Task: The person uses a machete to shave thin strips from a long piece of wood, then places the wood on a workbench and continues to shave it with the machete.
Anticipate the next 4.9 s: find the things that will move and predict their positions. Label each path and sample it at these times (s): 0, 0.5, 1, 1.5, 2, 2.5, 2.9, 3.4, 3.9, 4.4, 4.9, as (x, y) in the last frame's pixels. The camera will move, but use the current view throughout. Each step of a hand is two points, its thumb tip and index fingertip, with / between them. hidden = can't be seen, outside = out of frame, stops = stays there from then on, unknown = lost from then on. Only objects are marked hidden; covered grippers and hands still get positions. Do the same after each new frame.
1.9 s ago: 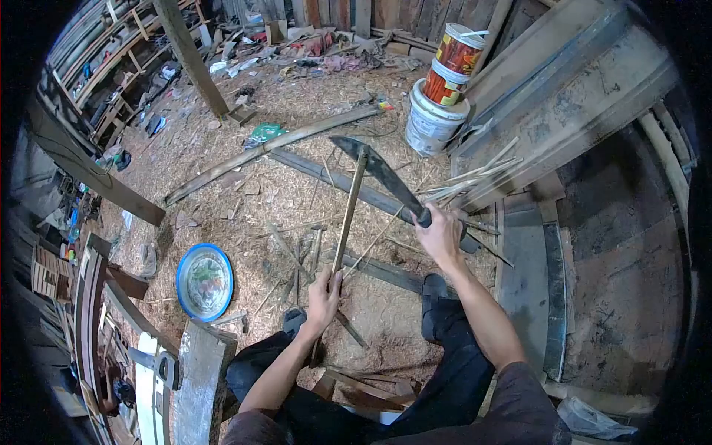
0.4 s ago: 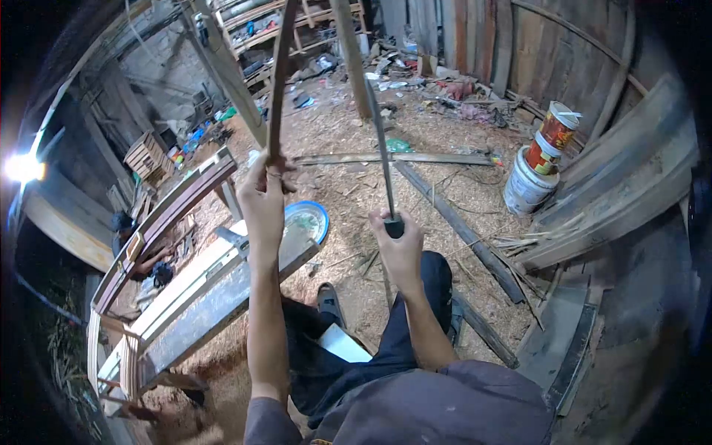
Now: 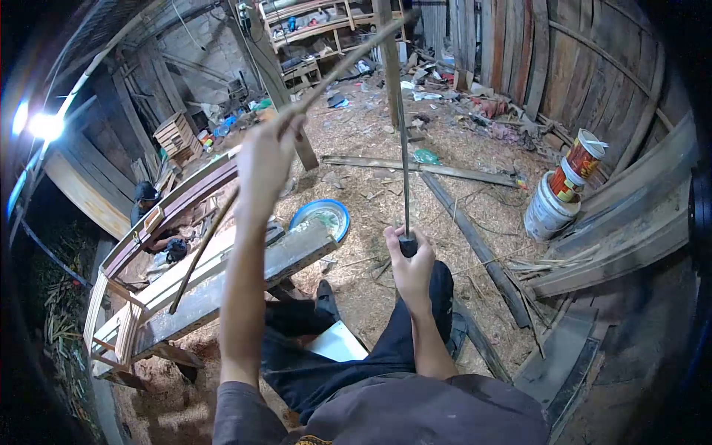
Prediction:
machete with black handle: (405, 178) (362, 216) (315, 244) (314, 239) (315, 242) (312, 240) (315, 244) (321, 240) stops
long thin wooden strip: (273, 131) (264, 261) (263, 270) (266, 266) (267, 265) (253, 270) (258, 270) stops
left hand: (300, 120)/(297, 108) (291, 244)/(291, 234) (287, 257)/(286, 251) (286, 258)/(286, 251) (287, 255)/(286, 250) (282, 257)/(281, 250) (293, 249)/(292, 245) stops
right hand: (387, 230)/(396, 238) (346, 252)/(355, 258) (317, 263)/(334, 261) (315, 269)/(330, 265) (317, 267)/(331, 265) (314, 264)/(328, 265) (318, 266)/(333, 265) (323, 258)/(337, 256) (326, 255)/(339, 252) stops

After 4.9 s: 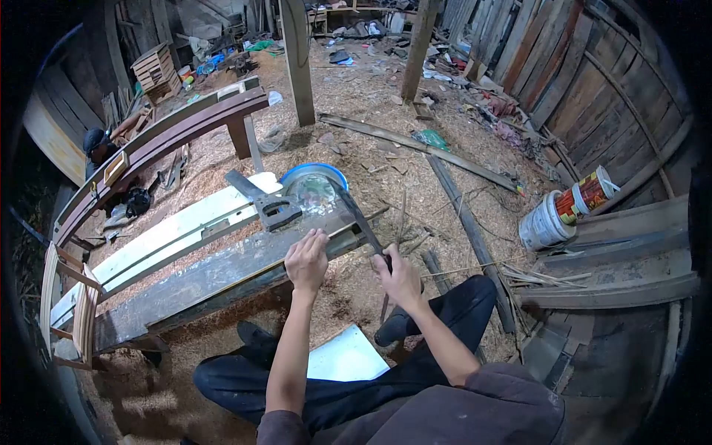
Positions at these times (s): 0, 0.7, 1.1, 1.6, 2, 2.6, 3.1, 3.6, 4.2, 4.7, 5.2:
machete with black handle: (369, 234) (363, 230) (364, 228) (362, 224) (361, 233) (375, 231) (374, 227) (370, 225) (376, 228) (377, 219) (364, 225)
long thin wooden strip: (270, 266) (272, 265) (274, 266) (274, 267) (276, 267) (277, 267) (279, 266) (281, 266) (282, 266) stops
left hand: (320, 243)/(323, 237) (320, 243)/(324, 237) (323, 242)/(325, 238) (322, 240)/(326, 235) (324, 242)/(328, 236) (326, 244)/(330, 237) (327, 243)/(331, 236) (330, 241)/(332, 236) (331, 238)/(334, 232) stops
right hand: (375, 256)/(385, 255) (373, 258)/(383, 257) (374, 253)/(383, 254) (374, 257)/(385, 254) (372, 260)/(383, 259) (384, 252)/(391, 256) (379, 245)/(389, 248) (376, 250)/(384, 250) (382, 247)/(390, 250) (386, 245)/(392, 248) (380, 248)/(385, 247)

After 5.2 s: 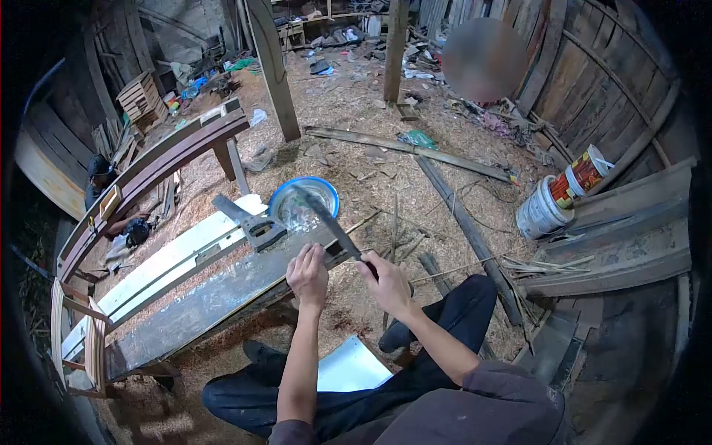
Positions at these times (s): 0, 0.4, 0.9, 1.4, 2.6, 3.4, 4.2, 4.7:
machete with black handle: (344, 239) (341, 235) (364, 232) (345, 228) (359, 226) (360, 229) (371, 218) (357, 228)
long thin wooden strip: (275, 284) (274, 283) (275, 282) (276, 281) (282, 278) (256, 293) (264, 286) (259, 291)
left hand: (317, 252)/(320, 246) (316, 252)/(319, 247) (319, 253)/(321, 246) (320, 253)/(323, 247) (323, 256)/(326, 248) (305, 262)/(304, 259) (317, 255)/(310, 240) (315, 252)/(310, 240)
right hand: (362, 261)/(368, 259) (362, 260)/(368, 260) (370, 250)/(377, 252) (362, 253)/(367, 252) (371, 252)/(377, 256) (365, 255)/(374, 259) (380, 241)/(378, 250) (370, 247)/(371, 251)

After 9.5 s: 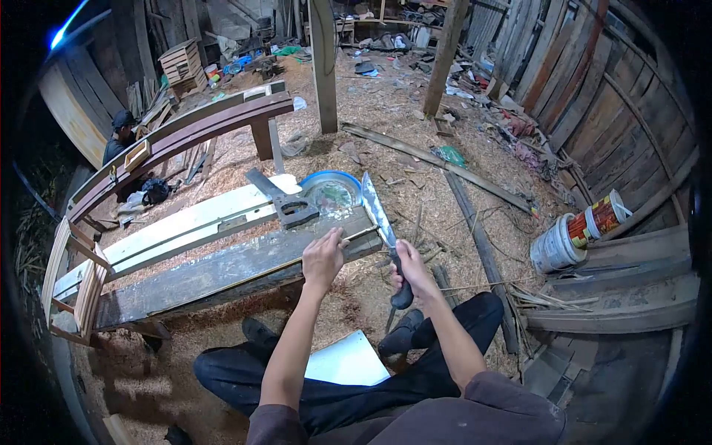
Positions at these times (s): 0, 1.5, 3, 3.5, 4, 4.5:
machete with black handle: (385, 229) (372, 224) (376, 226) (367, 223) (380, 227) (382, 216)
right hand: (399, 241)/(394, 253) (382, 254)/(382, 243) (384, 253)/(385, 237) (383, 256)/(382, 239) (390, 253)/(390, 239) (395, 258)/(396, 236)

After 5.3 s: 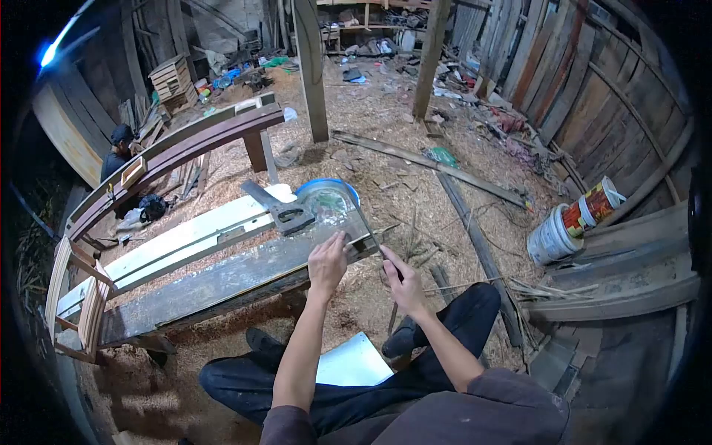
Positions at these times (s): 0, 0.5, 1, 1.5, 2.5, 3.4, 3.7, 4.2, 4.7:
machete with black handle: (368, 228) (373, 249) (371, 244) (370, 235) (380, 221) (367, 241) (370, 229) (368, 241) (377, 237)
long thin wooden strip: (291, 271) (273, 283) (271, 284) (277, 277) stops
left hand: (343, 248)/(340, 233) (333, 253)/(327, 248) (346, 249)/(345, 239) (353, 248)/(352, 237) (353, 248)/(353, 240) unknown
right hand: (386, 262)/(385, 245) (379, 281)/(384, 265) (383, 277)/(385, 258) (385, 264)/(383, 251) (393, 252)/(393, 231) (380, 266)/(380, 249) (381, 261)/(382, 243) (382, 275)/(382, 257) (385, 256)/(385, 242)

